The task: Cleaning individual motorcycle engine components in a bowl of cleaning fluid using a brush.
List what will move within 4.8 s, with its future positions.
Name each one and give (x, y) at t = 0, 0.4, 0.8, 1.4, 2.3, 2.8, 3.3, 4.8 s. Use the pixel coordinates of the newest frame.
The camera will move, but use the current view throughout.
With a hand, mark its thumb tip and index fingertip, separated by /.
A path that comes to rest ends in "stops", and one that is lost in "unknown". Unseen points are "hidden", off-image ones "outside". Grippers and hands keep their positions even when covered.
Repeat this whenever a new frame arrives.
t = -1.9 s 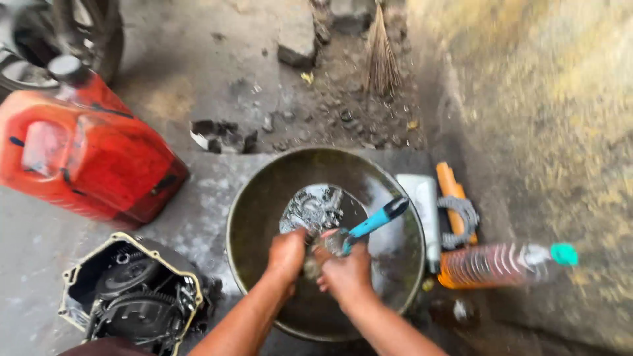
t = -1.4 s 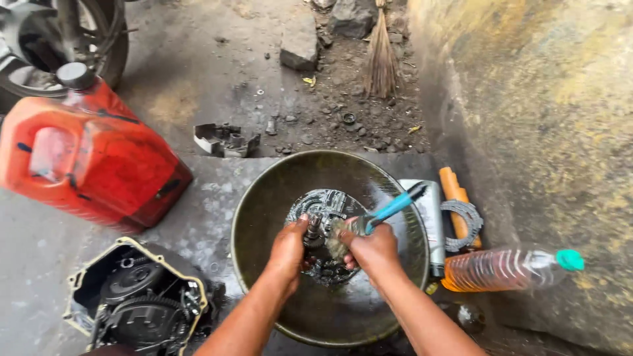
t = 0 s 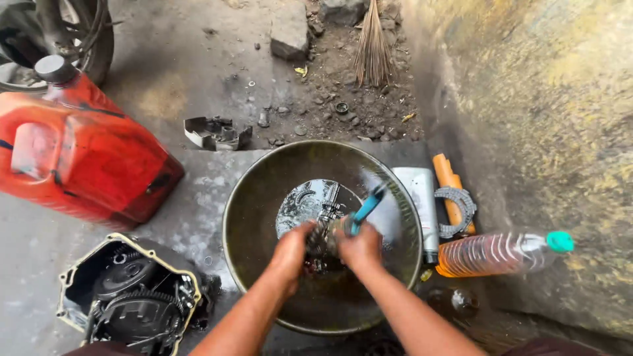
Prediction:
blue-handled paintbrush: (358, 218) (370, 222) (363, 229) (375, 211) (359, 251) (363, 225) (360, 222) (367, 217)
metal gear shaft: (315, 243) (315, 237) (320, 260) (334, 242) (313, 248) (317, 243) stops
left hand: (312, 226)/(321, 241) (304, 220)/(313, 230) (306, 231)/(309, 240) (313, 241)/(313, 245) (311, 230)/(318, 244) (310, 234)/(314, 245) (307, 231)/(314, 243) (314, 218)/(318, 245)
right hand: (341, 233)/(348, 229) (339, 231)/(340, 232) (326, 236)/(335, 241) (337, 232)/(339, 228) (350, 243)/(355, 238) (336, 240)/(336, 232) (325, 241)/(327, 238) (341, 238)/(352, 223)

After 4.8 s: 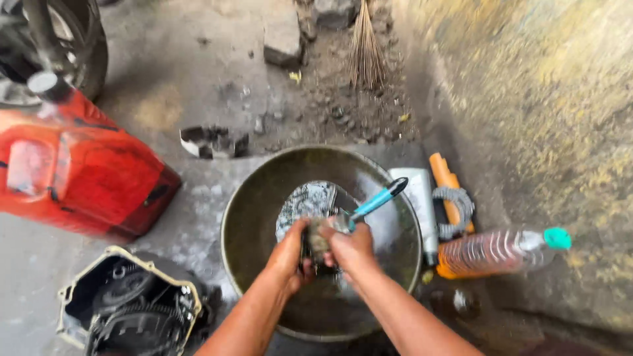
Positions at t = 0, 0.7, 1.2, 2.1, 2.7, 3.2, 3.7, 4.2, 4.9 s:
blue-handled paintbrush: (356, 214) (341, 217) (351, 244) (356, 230) (344, 214) (347, 233) (340, 215) (341, 220) (355, 227)
metal gear shaft: (307, 245) (302, 251) (296, 249) (294, 256) (304, 249) (286, 253) (295, 255) (304, 251) (292, 243)
left hand: (302, 219)/(307, 245) (291, 227)/(308, 239) (305, 223)/(301, 235) (302, 224)/(302, 238) (301, 223)/(305, 237) (296, 222)/(295, 236) (304, 225)/(308, 238) (302, 227)/(306, 238) (288, 214)/(293, 227)
right hand: (331, 237)/(341, 221) (317, 225)/(327, 222) (335, 240)/(345, 238) (341, 236)/(351, 229) (310, 234)/(320, 233) (334, 247)/(337, 245) (314, 229)/(325, 229) (317, 234)/(326, 231) (330, 243)/(338, 250)

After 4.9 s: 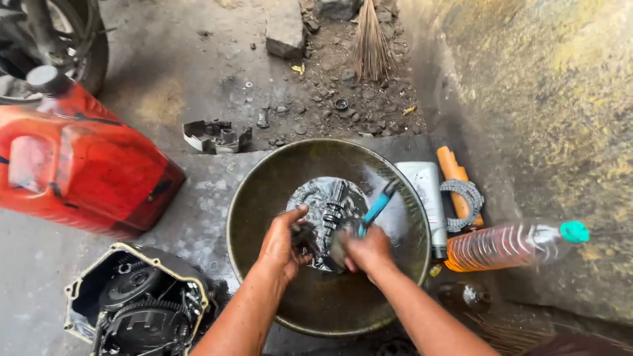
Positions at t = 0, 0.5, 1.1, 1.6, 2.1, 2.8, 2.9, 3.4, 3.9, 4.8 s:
blue-handled paintbrush: (365, 222) (361, 217) (344, 224) (351, 222) (346, 221) (367, 223) (361, 228) (358, 220) (356, 213) (356, 213)
metal gear shaft: (303, 237) (317, 245) (302, 241) (305, 245) (303, 244) (317, 254) (310, 253) (317, 252) (316, 246) (314, 242)
left hand: (298, 208)/(303, 221) (302, 216)/(307, 228) (300, 209)/(300, 224) (295, 216)/(302, 230) (289, 215)/(303, 227) (295, 214)/(303, 235) (299, 219)/(304, 230) (297, 217)/(302, 237) (298, 216)/(302, 233) (305, 214)/(308, 226)
right hand: (340, 237)/(348, 245) (323, 230)/(329, 232) (325, 239)/(326, 230) (333, 236)/(330, 235) (318, 235)/(318, 235) (353, 236)/(359, 227) (352, 237)/(354, 236) (324, 237)/(322, 235) (321, 231)/(321, 233) (320, 232)/(324, 234)

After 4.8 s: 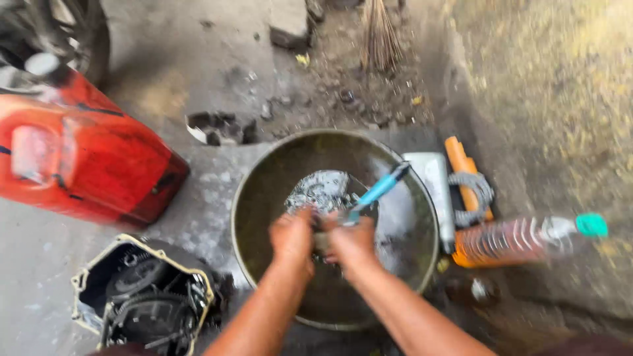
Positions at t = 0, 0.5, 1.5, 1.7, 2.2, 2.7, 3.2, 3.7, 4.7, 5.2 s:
blue-handled paintbrush: (360, 205) (364, 208) (369, 209) (361, 209) (359, 198) (367, 205) (347, 223) (357, 209) (360, 217) (365, 202)
metal gear shaft: (318, 234) (320, 241) (326, 246) (317, 241) (318, 243) (322, 240) (316, 233) (313, 229) (308, 232) (328, 236)
left hand: (308, 206)/(311, 218) (307, 210)/(310, 220) (304, 212)/(310, 226) (301, 209)/(311, 222) (298, 208)/(306, 218) (301, 202)/(310, 223) (294, 195)/(305, 217) (306, 211)/(314, 212) (306, 214)/(311, 217) (316, 220)/(326, 224)
right hand: (324, 223)/(328, 226) (328, 224)/(325, 221) (329, 221)/(327, 223) (326, 224)/(323, 224) (332, 215)/(333, 216) (329, 223)/(333, 225) (325, 234)/(333, 225) (334, 216)/(334, 204) (348, 235)/(346, 222) (332, 218)/(333, 207)

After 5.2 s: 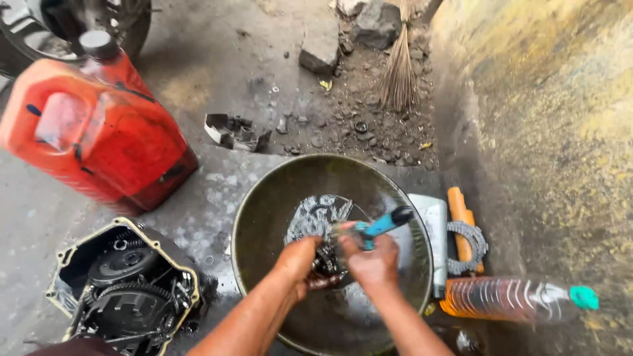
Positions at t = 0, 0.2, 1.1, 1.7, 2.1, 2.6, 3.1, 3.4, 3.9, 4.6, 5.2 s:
blue-handled paintbrush: (370, 230) (370, 230) (366, 234) (376, 233) (355, 254) (369, 223) (353, 230) (364, 226) (360, 222) (373, 219) (382, 221)
metal gear shaft: (325, 257) (325, 257) (323, 254) (325, 261) (308, 243) (324, 250) (317, 252) (323, 251) (321, 250) (321, 248) (328, 251)
left hand: (316, 238)/(325, 245) (316, 236)/(323, 246) (321, 238)/(329, 251) (317, 237)/(329, 246) (303, 220)/(315, 228) (321, 223)/(332, 231) (319, 222)/(325, 230) (318, 217)/(325, 230) (329, 217)/(335, 225) (324, 220)/(329, 223) (332, 218)/(341, 223)
right hand: (335, 240)/(338, 229) (333, 238)/(334, 230) (340, 246)/(342, 236) (336, 244)/(339, 235) (340, 252)/(343, 244) (338, 238)/(343, 231) (336, 241)/(346, 241) (335, 233)/(342, 227) (332, 234)/(339, 233) (332, 241)/(341, 236) (348, 231)/(349, 227)

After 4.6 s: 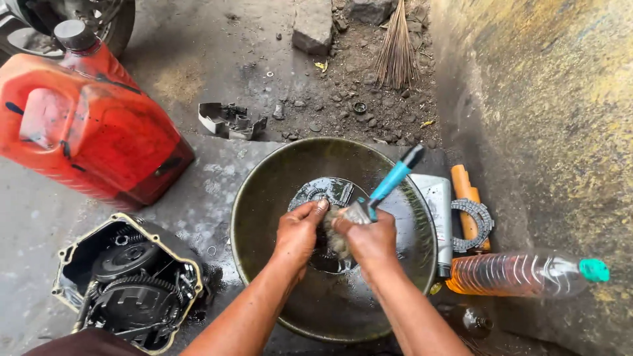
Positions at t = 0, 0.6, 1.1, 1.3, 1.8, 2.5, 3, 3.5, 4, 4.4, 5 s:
blue-handled paintbrush: (374, 200) (383, 202) (381, 203) (374, 206) (373, 220) (373, 206) (371, 203) (365, 208) (371, 225) (371, 210) (376, 221)
metal gear shaft: (322, 232) (329, 235) (331, 237) (324, 236) (313, 233) (322, 237) (322, 235) (317, 239) (305, 246) (320, 238) (322, 246)
left hand: (323, 204)/(330, 207) (332, 201)/(341, 206) (332, 211)/(339, 215) (326, 208)/(330, 214) (317, 208)/(322, 211) (324, 214)/(329, 214) (318, 210)/(330, 213) (321, 213)/(331, 216) (300, 214)/(311, 222) (326, 218)/(331, 215) (331, 218)/(335, 216)
right hand: (333, 224)/(343, 219) (349, 213)/(350, 209) (337, 223)/(341, 217) (336, 218)/(338, 222) (344, 242)/(350, 235) (333, 222)/(336, 221) (331, 217)/(334, 214) (331, 223)/(337, 220) (351, 235)/(359, 229) (330, 227)/(334, 227) (342, 232)/(342, 230)

